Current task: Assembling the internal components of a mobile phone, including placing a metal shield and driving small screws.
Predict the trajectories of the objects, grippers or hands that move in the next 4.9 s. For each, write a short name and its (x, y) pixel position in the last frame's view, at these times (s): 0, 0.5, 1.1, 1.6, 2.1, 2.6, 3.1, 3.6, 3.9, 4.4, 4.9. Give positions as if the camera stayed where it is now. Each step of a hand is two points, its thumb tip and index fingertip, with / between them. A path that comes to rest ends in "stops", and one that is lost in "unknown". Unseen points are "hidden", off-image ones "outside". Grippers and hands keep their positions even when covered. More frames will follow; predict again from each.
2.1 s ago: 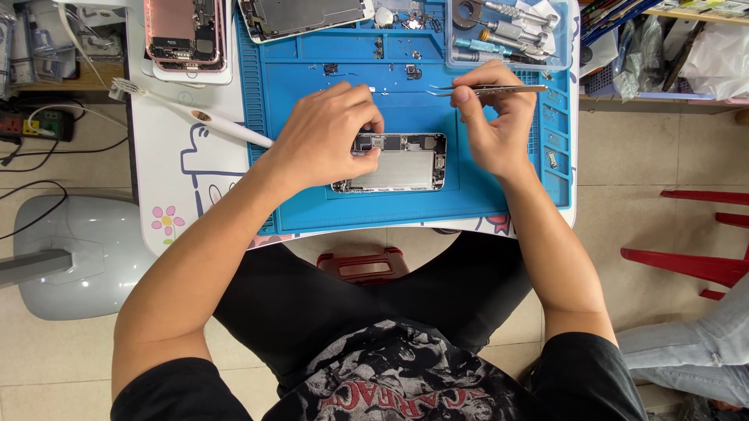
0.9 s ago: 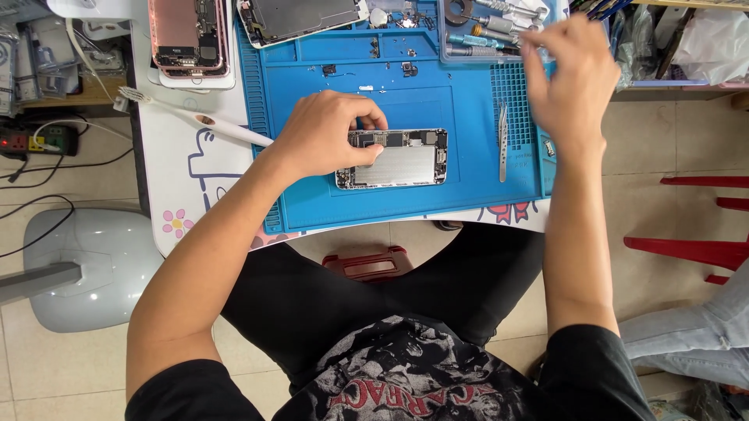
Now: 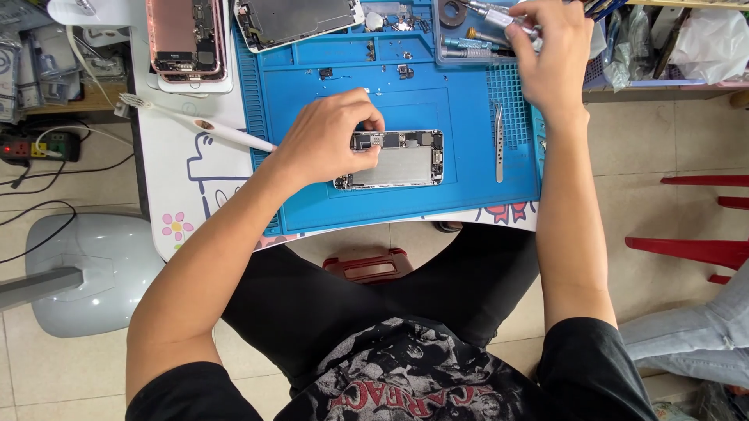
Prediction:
silver precision screwdriver: (501, 19) (463, 78) (416, 117) (413, 121) (412, 121) (407, 118) (402, 120) (394, 115) (393, 110) (387, 121) (382, 131)
right hand: (513, 26)/(513, 17) (470, 64)/(467, 69) (406, 125)/(403, 118) (398, 130)/(399, 124) (396, 131)/(398, 124) (391, 125)/(397, 121) (384, 125)/(398, 109) (398, 105)/(392, 114) (389, 100)/(381, 102) (402, 107)/(386, 106) (383, 111)/(376, 110)

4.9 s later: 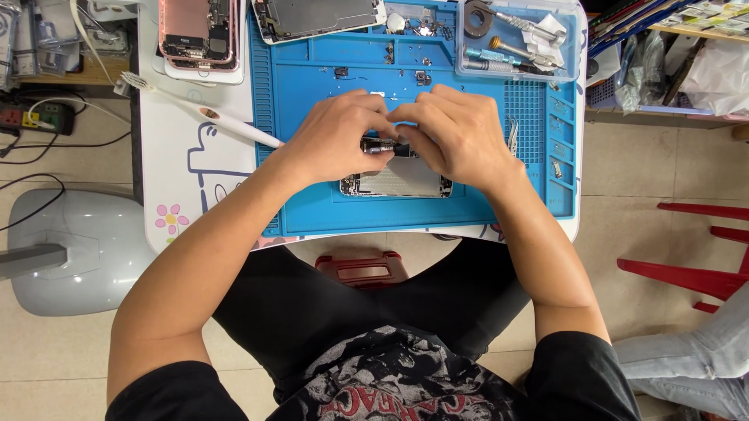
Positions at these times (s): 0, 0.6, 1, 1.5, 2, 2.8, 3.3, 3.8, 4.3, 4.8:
silver precision screwdriver: (403, 141) (404, 134) (403, 137) (402, 135) (402, 134) (402, 135) (446, 130) (528, 175) (521, 183) (531, 173)
left hand: (388, 157)/(388, 143) (390, 153)/(390, 148) (391, 153)/(394, 144) (388, 152)/(392, 143) (390, 152)/(396, 142) (393, 156)/(394, 143) (395, 154)/(398, 138) (399, 152)/(396, 140) (399, 158)/(404, 137) (406, 155)/(409, 128)
right hand: (402, 118)/(394, 117) (417, 111)/(394, 100) (417, 110)/(391, 96) (393, 118)/(378, 98) (400, 113)/(386, 105) (408, 112)/(385, 102) (428, 126)/(442, 94) (514, 155)/(518, 164) (510, 162)/(509, 172) (521, 150)/(521, 165)

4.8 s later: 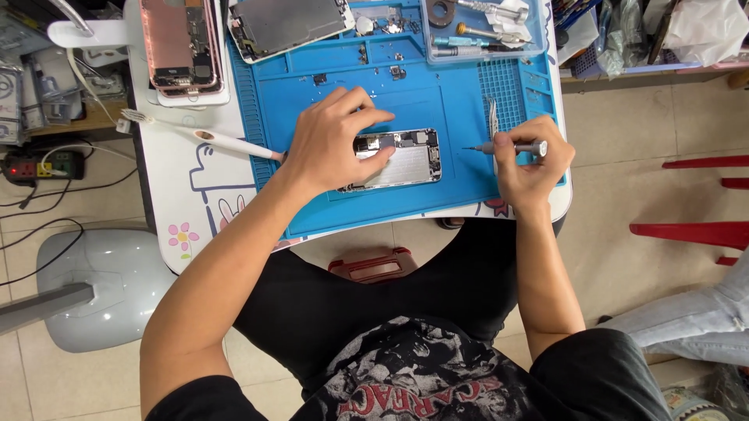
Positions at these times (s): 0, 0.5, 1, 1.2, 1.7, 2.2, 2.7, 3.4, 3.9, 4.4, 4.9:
silver precision screwdriver: (510, 147) (505, 149) (506, 146) (502, 143) (476, 109) (439, 88) (449, 76) stops
left hand: (390, 148)/(389, 122) (386, 147)/(392, 118) (385, 144)/(389, 128) (385, 142)/(388, 131) (376, 113)/(377, 110) (379, 118)/(379, 113) stops
right hand: (496, 127)/(501, 141) (491, 126)/(493, 144) (495, 124)/(495, 143) (490, 120)/(491, 137) (457, 89)/(464, 112) (419, 70)/(428, 93) (429, 60)/(433, 80) stops

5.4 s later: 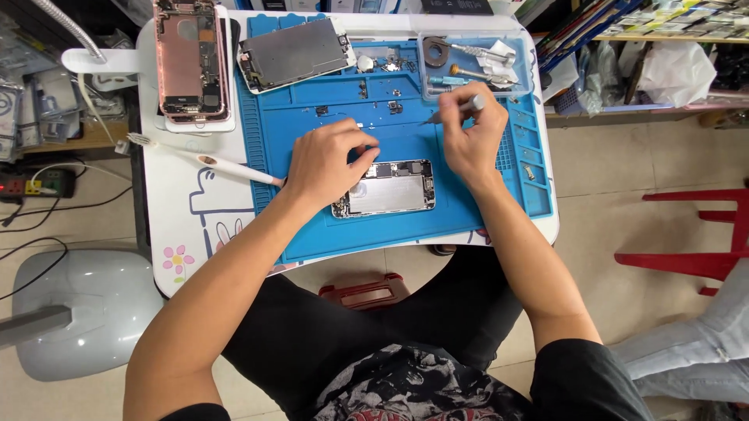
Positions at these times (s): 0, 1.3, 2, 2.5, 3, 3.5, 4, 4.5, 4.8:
silver precision screwdriver: (456, 110) (419, 125) (390, 141) (392, 146) (424, 137) (423, 141) (465, 144) (443, 127) (446, 193)
left hand: (373, 149)/(377, 147) (381, 155)/(382, 149) (375, 135)/(383, 135) (377, 137)/(383, 132) (377, 142)/(384, 139) (376, 139)/(378, 139) (365, 131)/(368, 140) (383, 141)/(384, 143) (382, 136)/(382, 139)
right hand: (443, 89)/(441, 107) (417, 130)/(411, 124) (388, 137)/(386, 136) (382, 136)/(383, 136) (389, 132)/(409, 131) (390, 130)/(406, 130) (453, 119)/(427, 112) (424, 130)/(417, 118) (416, 213)/(431, 189)

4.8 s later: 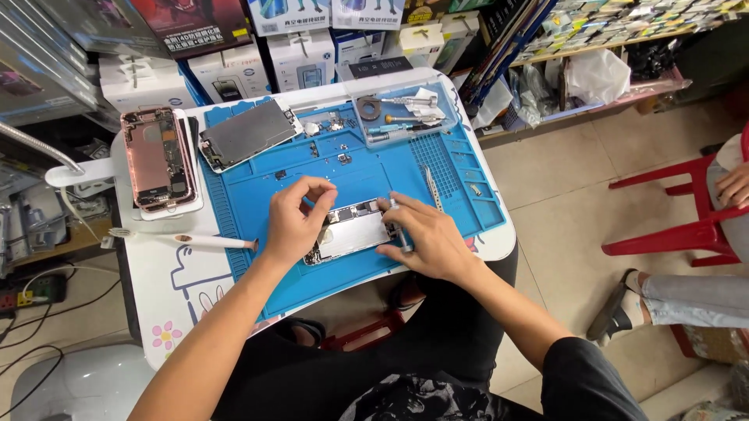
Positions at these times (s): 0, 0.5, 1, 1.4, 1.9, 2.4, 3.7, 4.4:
silver precision screwdriver: (399, 225) (384, 206) (594, 183) (429, 185) (435, 184) (379, 185) (376, 178) (378, 177)
right hand: (377, 248)/(385, 224) (367, 248)/(374, 218) (553, 158)/(621, 206) (418, 179)/(414, 153) (413, 186)/(421, 150) (359, 196)/(353, 174) (364, 180)/(359, 178) (365, 180)/(359, 178)

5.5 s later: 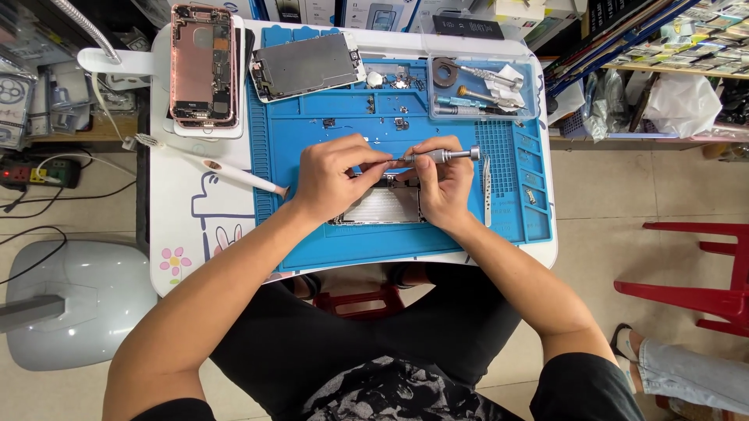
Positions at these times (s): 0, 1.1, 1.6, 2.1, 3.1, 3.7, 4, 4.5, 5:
silver precision screwdriver: (438, 156) (436, 155) (434, 155) (451, 150) (417, 159) (415, 160) (413, 162) (415, 156) (404, 164)
left hand: (384, 158)/(391, 159) (385, 156)/(393, 157) (385, 161)/(391, 156) (387, 167)/(390, 159) (381, 190)/(382, 175) stops
right hand: (422, 154)/(417, 150) (419, 154)/(414, 151) (418, 155)/(413, 152) (434, 148)/(426, 148) (397, 162)/(397, 164) (394, 162)/(396, 163) (392, 165)/(395, 165) (397, 161)/(419, 123) (404, 157)/(395, 136)

